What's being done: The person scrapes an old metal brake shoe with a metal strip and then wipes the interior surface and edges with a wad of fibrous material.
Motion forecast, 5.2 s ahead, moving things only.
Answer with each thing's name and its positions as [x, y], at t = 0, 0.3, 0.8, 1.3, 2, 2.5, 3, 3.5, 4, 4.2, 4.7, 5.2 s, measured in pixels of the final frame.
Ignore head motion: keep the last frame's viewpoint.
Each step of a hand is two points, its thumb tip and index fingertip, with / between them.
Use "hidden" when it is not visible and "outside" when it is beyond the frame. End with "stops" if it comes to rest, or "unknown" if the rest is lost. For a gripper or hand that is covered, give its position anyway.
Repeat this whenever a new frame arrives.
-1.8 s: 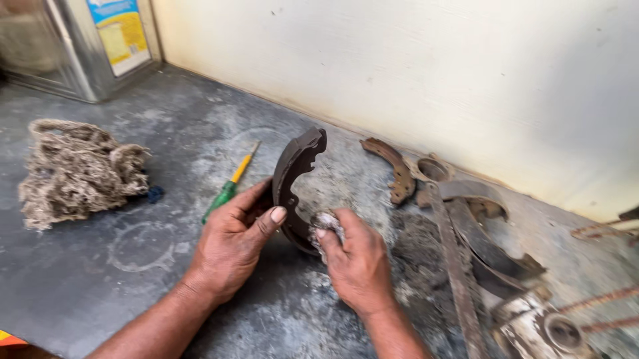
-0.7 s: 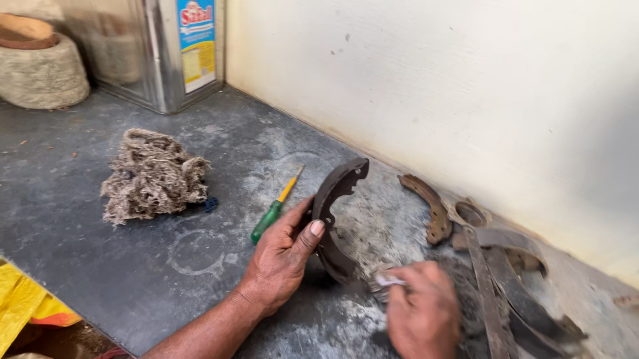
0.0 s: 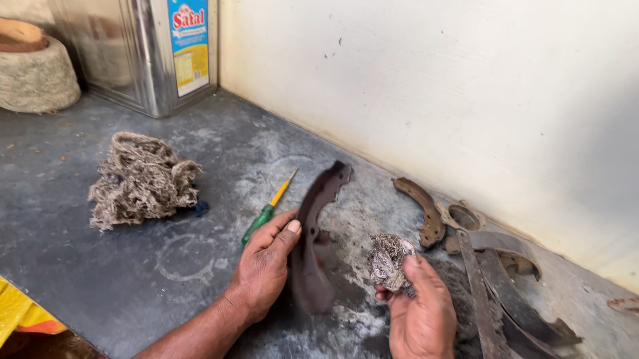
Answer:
dark curved metal brake shoe: [307, 231] [323, 240] [345, 279] [334, 257] [329, 248] [326, 240] [324, 240] [337, 273] [342, 280] [341, 287] [337, 313] [338, 292]
small wad of pale fibres: [390, 262] [383, 264] [389, 248] [341, 259] [340, 259] [336, 321] [338, 303] [399, 258] stops
long flat metal strip: [481, 307] [481, 307] [481, 307] [481, 307] [481, 307] [481, 307] [481, 307] [481, 307] [481, 307] [481, 307] [481, 307] [473, 262]
left hand: [296, 223]/[305, 210] [305, 228]/[329, 238] [347, 258]/[357, 272] [334, 245]/[335, 251] [328, 227]/[331, 226] [324, 224]/[333, 220] [318, 219]/[330, 219] [333, 256]/[347, 256] [336, 273]/[349, 272] [346, 274]/[361, 284] [341, 294]/[328, 306] [338, 282]/[320, 276]
right hand: [414, 262]/[399, 255] [407, 266]/[397, 255] [389, 260]/[404, 235] [343, 272]/[348, 246] [344, 267]/[349, 242] [352, 310]/[334, 303] [349, 304]/[341, 294] [416, 269]/[434, 251] [402, 265]/[414, 249] [399, 259]/[410, 249] [421, 263]/[431, 249] [463, 276]/[479, 271]

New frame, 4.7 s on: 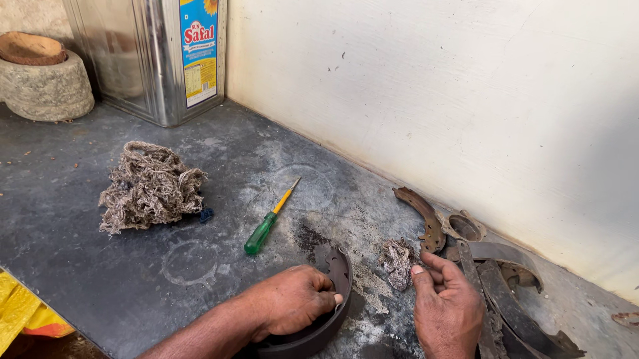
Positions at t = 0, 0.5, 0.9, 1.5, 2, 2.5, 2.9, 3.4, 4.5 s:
dark curved metal brake shoe: [333, 319] [335, 298] [333, 288] [342, 272] [341, 276] [347, 273] stops
long flat metal strip: [475, 284] [466, 269] [470, 281] [352, 276] [348, 277] [333, 291] [337, 287] [327, 300] [331, 298]
left hand: [338, 300]/[325, 313] [334, 289]/[317, 283] [327, 329]/[315, 279] [323, 320]/[312, 290] [323, 322]/[309, 302] [329, 325]/[322, 299] [327, 322]/[312, 300] [329, 320]/[312, 304] [325, 325]/[309, 308]
right hand: [417, 271]/[428, 257] [459, 284]/[475, 280] [464, 296]/[490, 278] [370, 287]/[374, 261] [364, 303]/[366, 269] [348, 319]/[350, 282] [354, 326]/[356, 286] [348, 336]/[350, 295] [351, 327]/[356, 289]

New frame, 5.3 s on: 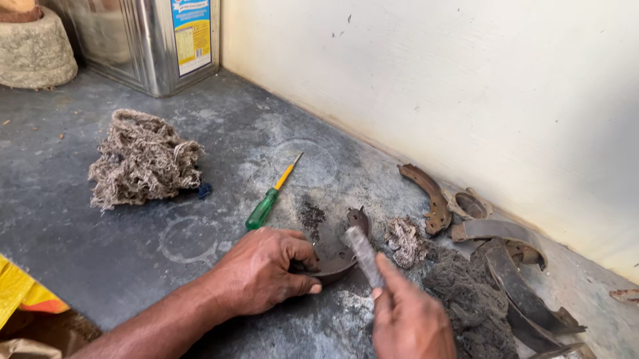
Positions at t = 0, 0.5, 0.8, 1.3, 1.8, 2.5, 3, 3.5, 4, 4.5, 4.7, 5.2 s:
dark curved metal brake shoe: [336, 270] [326, 270] [317, 272] [327, 275] [321, 269] [338, 278] [331, 278] [332, 277] [328, 281] [328, 278] [334, 283] [325, 278]
long flat metal strip: [367, 259] [349, 264] [346, 269] [362, 272] [348, 266] [374, 264] [343, 275] [377, 260] [376, 275] [343, 278] [379, 269] [343, 279]
left hand: [317, 292]/[305, 275] [303, 288]/[300, 271] [303, 287]/[300, 272] [304, 289]/[307, 269] [306, 283]/[304, 267] [320, 293]/[319, 279] [323, 289]/[326, 274] [318, 290]/[315, 275] [305, 290]/[313, 274] [324, 293]/[320, 275] [322, 294]/[319, 277] [317, 293]/[321, 273]
right hand: [376, 295]/[380, 263] [362, 303]/[368, 263] [364, 304]/[368, 262] [370, 304]/[376, 266] [359, 305]/[360, 269] [381, 298]/[385, 266] [365, 310]/[367, 264] [384, 293]/[386, 254] [380, 308]/[388, 268] [362, 312]/[366, 265] [387, 299]/[391, 261] [359, 306]/[361, 263]

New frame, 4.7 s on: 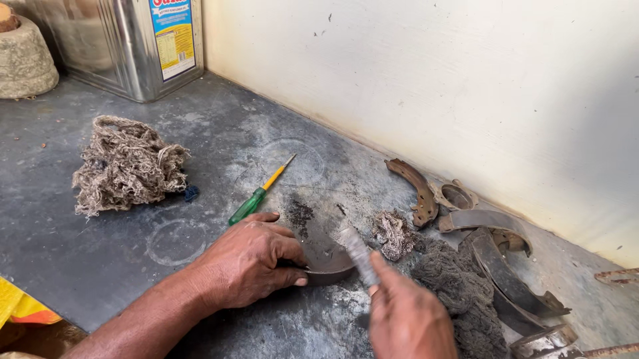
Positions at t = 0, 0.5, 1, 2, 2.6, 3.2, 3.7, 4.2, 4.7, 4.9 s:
dark curved metal brake shoe: [315, 273] [305, 269] [326, 273] [329, 272] [323, 271] [316, 259] [320, 245] [322, 252] stops
long flat metal strip: [360, 257] [324, 269] [370, 253] [357, 254] [391, 244] [371, 257] [349, 301] [373, 300] [360, 304] [357, 295]
left hand: [302, 285]/[300, 269] [297, 284]/[301, 264] [316, 291]/[312, 276] [323, 289]/[314, 277] [329, 259]/[318, 248] [338, 303]/[336, 228] [342, 266]/[327, 230] [335, 274]/[326, 235] [332, 276]/[328, 240] [339, 277]/[333, 238]
right hand: [369, 286]/[372, 249] [341, 294]/[342, 253] [380, 278]/[384, 244] [368, 277]/[373, 241] [400, 276]/[408, 240] [369, 292]/[378, 264] [361, 343]/[359, 301] [390, 336]/[378, 311] [382, 332]/[371, 307] [383, 323]/[369, 303]

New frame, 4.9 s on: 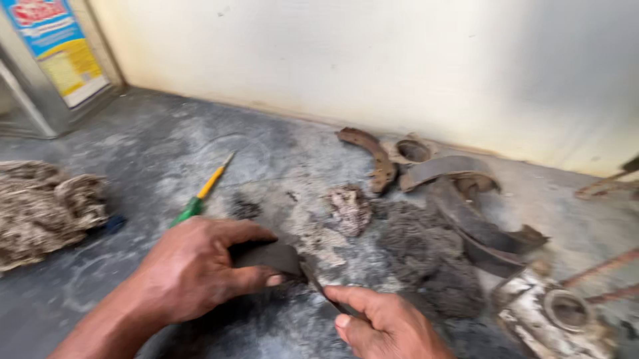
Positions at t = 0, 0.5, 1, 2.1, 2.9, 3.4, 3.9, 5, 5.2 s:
dark curved metal brake shoe: [262, 256] [264, 258] [251, 267] [259, 269] [249, 266] [258, 263] [260, 263] [260, 259] [261, 265]
long flat metal strip: [321, 290] [329, 299] [317, 289] [328, 311] [320, 302] [339, 314] [330, 306] [325, 298] [325, 305]
left hand: [277, 282]/[271, 239] [272, 287]/[268, 243] [262, 296]/[262, 252] [272, 304]/[266, 253] [265, 297]/[260, 246] [277, 295]/[270, 245] [280, 290]/[267, 244] [274, 289]/[267, 239] [277, 296]/[273, 246]
right hand: [350, 314]/[340, 295] [347, 320]/[338, 297] [347, 322]/[338, 300] [347, 342]/[337, 310] [342, 336]/[338, 312] [358, 344]/[348, 313] [343, 340]/[334, 312] [347, 326]/[337, 299] [347, 333]/[340, 307]

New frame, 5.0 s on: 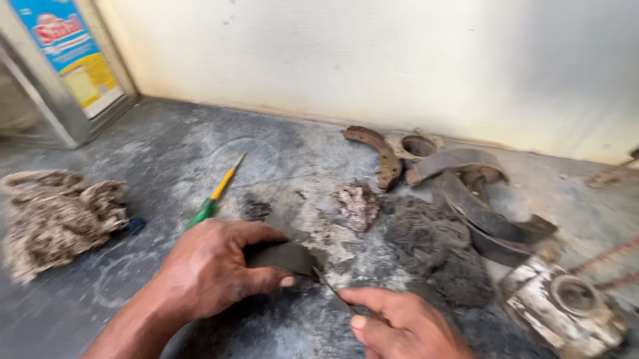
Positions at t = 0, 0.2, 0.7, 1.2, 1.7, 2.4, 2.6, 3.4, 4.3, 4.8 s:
dark curved metal brake shoe: [273, 256] [274, 261] [267, 266] [266, 261] [276, 261] [260, 239] [257, 232] [263, 239] [265, 241] [265, 246]
long flat metal strip: [335, 293] [336, 300] [327, 290] [329, 302] [339, 290] [367, 266] [372, 259] [355, 251] [349, 222] [351, 235]
left hand: [287, 283]/[279, 238] [289, 290]/[284, 244] [286, 295]/[277, 251] [276, 290]/[273, 246] [303, 290]/[288, 246] [266, 268]/[249, 219] [260, 259]/[243, 213] [295, 264]/[279, 207] [295, 260]/[282, 209] [292, 271]/[273, 215]
right hand: [358, 319]/[348, 294] [358, 326]/[351, 302] [348, 317]/[346, 290] [344, 324]/[338, 299] [357, 313]/[353, 290] [369, 282]/[368, 241] [370, 282]/[370, 237] [369, 283]/[366, 254] [365, 264]/[360, 237] [374, 262]/[369, 231]

